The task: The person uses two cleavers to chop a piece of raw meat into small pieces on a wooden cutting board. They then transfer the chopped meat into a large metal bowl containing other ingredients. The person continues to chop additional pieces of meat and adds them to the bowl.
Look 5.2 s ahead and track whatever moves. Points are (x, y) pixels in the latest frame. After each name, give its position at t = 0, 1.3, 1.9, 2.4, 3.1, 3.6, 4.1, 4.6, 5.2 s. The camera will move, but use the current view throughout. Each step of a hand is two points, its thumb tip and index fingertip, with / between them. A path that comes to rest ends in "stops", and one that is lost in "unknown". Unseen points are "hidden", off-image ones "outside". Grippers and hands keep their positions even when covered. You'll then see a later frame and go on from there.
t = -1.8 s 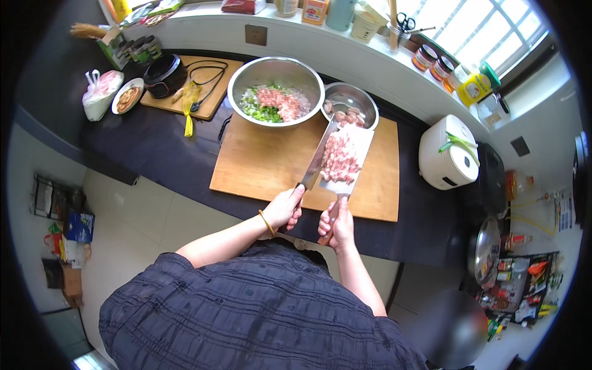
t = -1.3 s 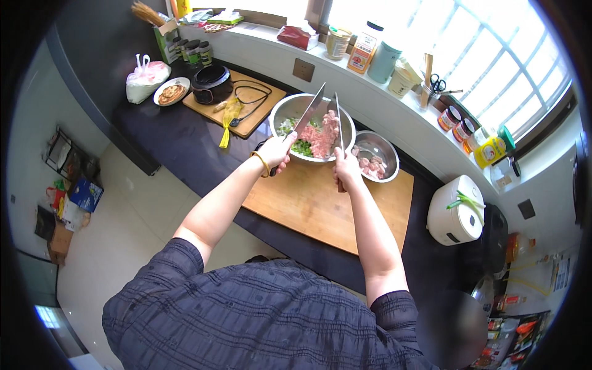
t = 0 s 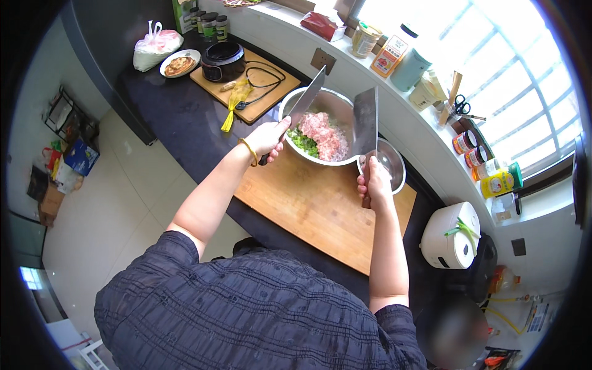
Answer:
black-handled cleaver: (303, 104) (315, 97) (294, 205) (300, 201) (295, 196) stops
wooden-handled cleaver: (366, 129) (384, 167) (371, 222) (352, 229) (347, 233) (342, 232) stops
chopped raw meat: (321, 131) (321, 131) (321, 131) (321, 131) (325, 145) (321, 131) (320, 137) (321, 131) (315, 139)
left hand: (290, 118)/(283, 140) (300, 101)/(275, 112) (263, 215)/(251, 202) (271, 203)/(271, 189) (311, 137)/(328, 132) (338, 112)/(325, 105) (316, 128)/(326, 111) (334, 111)/(331, 104) (325, 120)/(334, 109)
right hand: (372, 157)/(364, 170) (389, 206)/(375, 212) (372, 258)/(375, 260) (355, 265)/(364, 261) (346, 258)/(356, 259) stops

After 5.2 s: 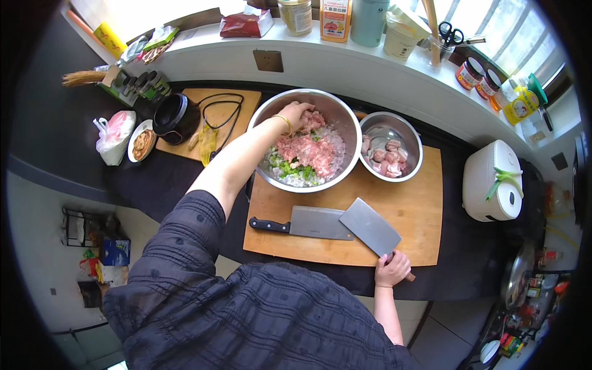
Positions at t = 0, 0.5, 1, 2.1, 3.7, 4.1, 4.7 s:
left hand: (306, 122)/(309, 104) (314, 111)/(310, 110) (307, 129)/(310, 113) (304, 127)/(307, 118) (307, 105)/(305, 104) (310, 120)/(311, 117) (319, 87)/(322, 94)

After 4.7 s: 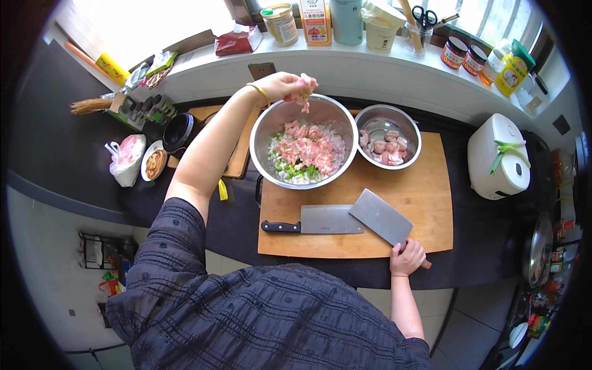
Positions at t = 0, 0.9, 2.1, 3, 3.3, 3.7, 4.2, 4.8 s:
left hand: (308, 89)/(312, 95) (308, 150)/(314, 144) (296, 121)/(293, 118) (315, 153)/(322, 146) (305, 131)/(305, 125) (305, 113)/(301, 109) (298, 104)/(301, 98) (306, 134)/(312, 130)

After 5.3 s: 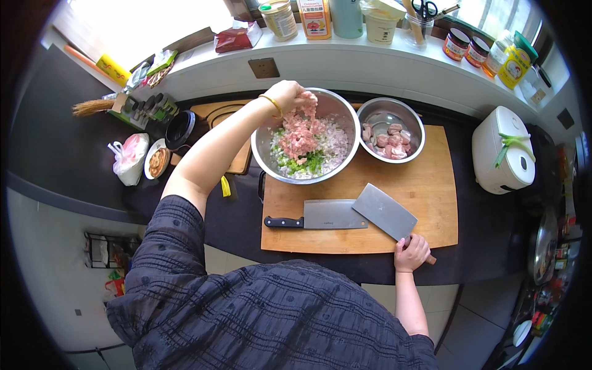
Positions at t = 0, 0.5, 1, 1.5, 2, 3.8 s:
chopped raw meat: (300, 132) (310, 137) stops
left hand: (313, 102)/(302, 102) (300, 146)/(317, 133) (319, 103)/(309, 117) (309, 130)/(312, 125) (308, 114)/(305, 113) (291, 127)/(289, 126)

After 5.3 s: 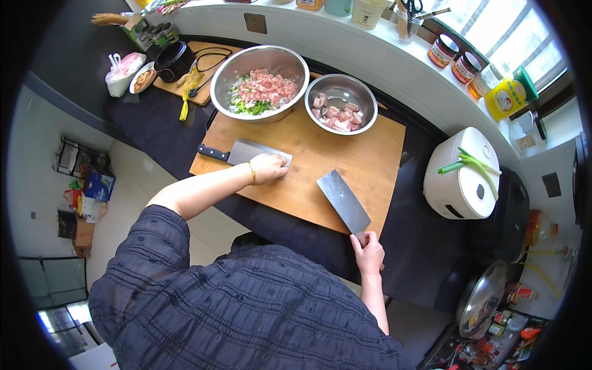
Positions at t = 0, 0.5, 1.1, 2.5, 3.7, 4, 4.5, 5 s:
black-handled cleaver: (250, 154) (246, 143) (237, 144) stops
wooden-handled cleaver: (346, 206) (346, 206) (356, 214) (341, 197) (319, 176) (333, 201) (327, 189) (333, 202)
piece of raw meat: (320, 101) (320, 101) (324, 102) (317, 188) (314, 187) (316, 189) stops
left hand: (277, 175)/(278, 174) (275, 156)/(276, 154) (336, 115)/(335, 111) (317, 195)/(322, 190) (313, 195)/(322, 191) (312, 194)/(318, 192) stops
right hand: (353, 236)/(365, 238) (350, 237)/(362, 240) (354, 248)/(362, 253) (348, 228)/(351, 233) (331, 204)/(337, 206) (348, 230)/(353, 232) (340, 217)/(345, 218) (346, 231)/(350, 231)

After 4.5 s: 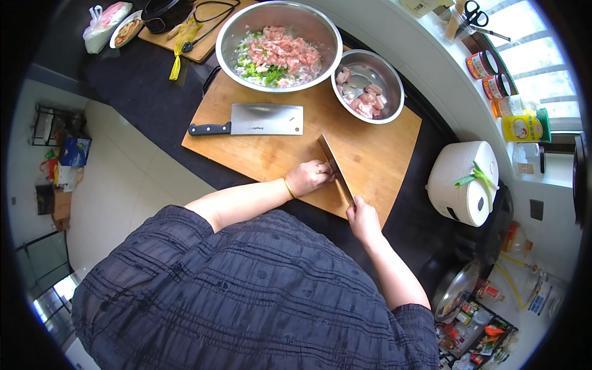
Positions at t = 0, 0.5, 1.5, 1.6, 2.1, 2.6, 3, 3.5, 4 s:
wooden-handled cleaver: (339, 174) (343, 187) (342, 185) (340, 180) (342, 191) (339, 184) (339, 189) (351, 163) (341, 191)
right hand: (350, 205)/(354, 206) (354, 219)/(357, 219) (354, 218)/(356, 220) (353, 214)/(355, 214) (353, 224)/(357, 223) (349, 216)/(353, 215) (348, 216)/(351, 215) (355, 198)/(356, 200) (353, 224)/(356, 227)

